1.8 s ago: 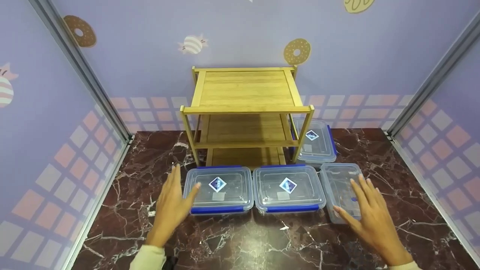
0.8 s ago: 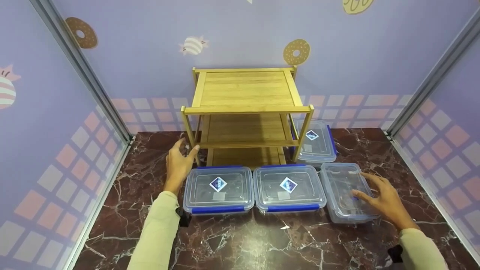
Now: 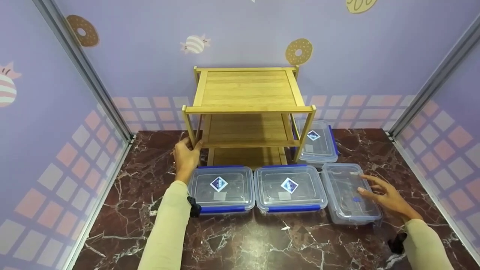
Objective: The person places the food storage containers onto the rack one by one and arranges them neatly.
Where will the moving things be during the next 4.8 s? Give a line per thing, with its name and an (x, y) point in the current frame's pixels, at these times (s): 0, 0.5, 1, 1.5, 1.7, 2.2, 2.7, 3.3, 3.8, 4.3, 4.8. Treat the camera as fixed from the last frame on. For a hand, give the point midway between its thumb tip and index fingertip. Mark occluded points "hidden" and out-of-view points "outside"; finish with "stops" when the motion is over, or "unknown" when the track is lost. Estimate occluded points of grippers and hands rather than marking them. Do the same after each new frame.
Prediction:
clear container with light-blue rim and blue vent: (350, 194) (352, 195) (352, 198) (352, 199) (353, 199) (361, 195) (360, 188) (322, 182) (280, 157) (250, 115) (236, 96)
right hand: (358, 179) (359, 181) (361, 185) (362, 187) (365, 188) (376, 186) (379, 179) (340, 168) (297, 138) (267, 99) (254, 82)

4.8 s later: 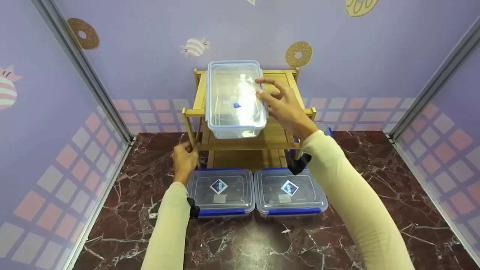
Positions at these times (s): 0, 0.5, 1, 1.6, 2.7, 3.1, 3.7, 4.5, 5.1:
clear container with light-blue rim and blue vent: (235, 98) (233, 94) (229, 92) (225, 85) (222, 81) stops
right hand: (254, 84) (252, 77) (244, 85) (240, 82) (241, 87) (252, 114) (297, 158) (334, 157) (332, 145)

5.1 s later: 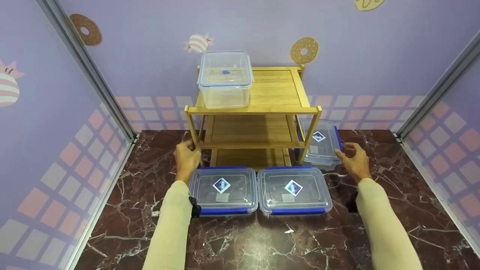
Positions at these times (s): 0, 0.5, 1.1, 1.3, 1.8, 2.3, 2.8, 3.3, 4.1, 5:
clear container with blue latches and diamond label: (320, 143) (319, 142) (319, 143) (320, 144) (323, 148) (326, 150) (330, 154) (339, 157) (356, 162) (366, 156)
right hand: (338, 145) (336, 143) (334, 146) (335, 146) (336, 148) (341, 149) (345, 151) (354, 156) (372, 161) (391, 157)

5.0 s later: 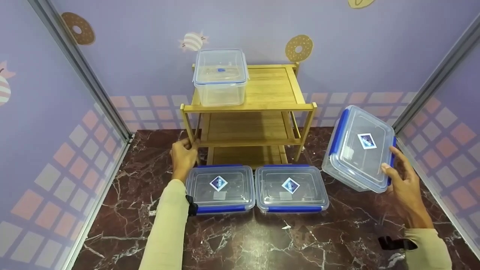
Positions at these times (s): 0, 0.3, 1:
clear container with blue latches and diamond label: (361, 149) (364, 141) (347, 113)
right hand: (385, 152) (389, 147) (375, 116)

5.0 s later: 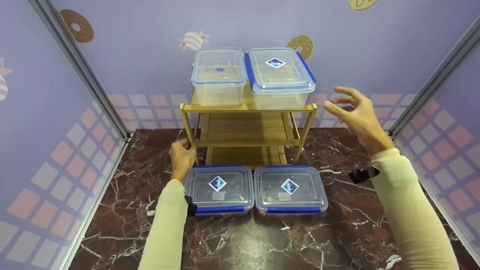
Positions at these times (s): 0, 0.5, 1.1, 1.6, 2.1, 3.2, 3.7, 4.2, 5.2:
clear container with blue latches and diamond label: (291, 190) (291, 190) (291, 190) (291, 189) (292, 191) (294, 196) (295, 199) (293, 201) (286, 198)
right hand: (326, 95) (323, 131) (305, 159) (296, 164) (297, 168) (300, 174) (305, 180) (306, 184) (298, 184)

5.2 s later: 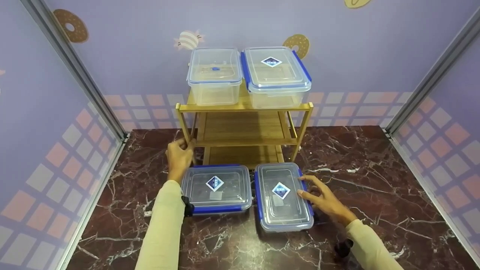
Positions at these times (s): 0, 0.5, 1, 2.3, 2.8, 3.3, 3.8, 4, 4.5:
clear container with blue latches and diamond label: (283, 197) (281, 197) (282, 196) (277, 185) (255, 167) (241, 153) (236, 144) (235, 141) (234, 138)
right hand: (296, 183) (292, 184) (295, 184) (293, 171) (271, 152) (257, 139) (252, 129) (250, 126) (245, 126)

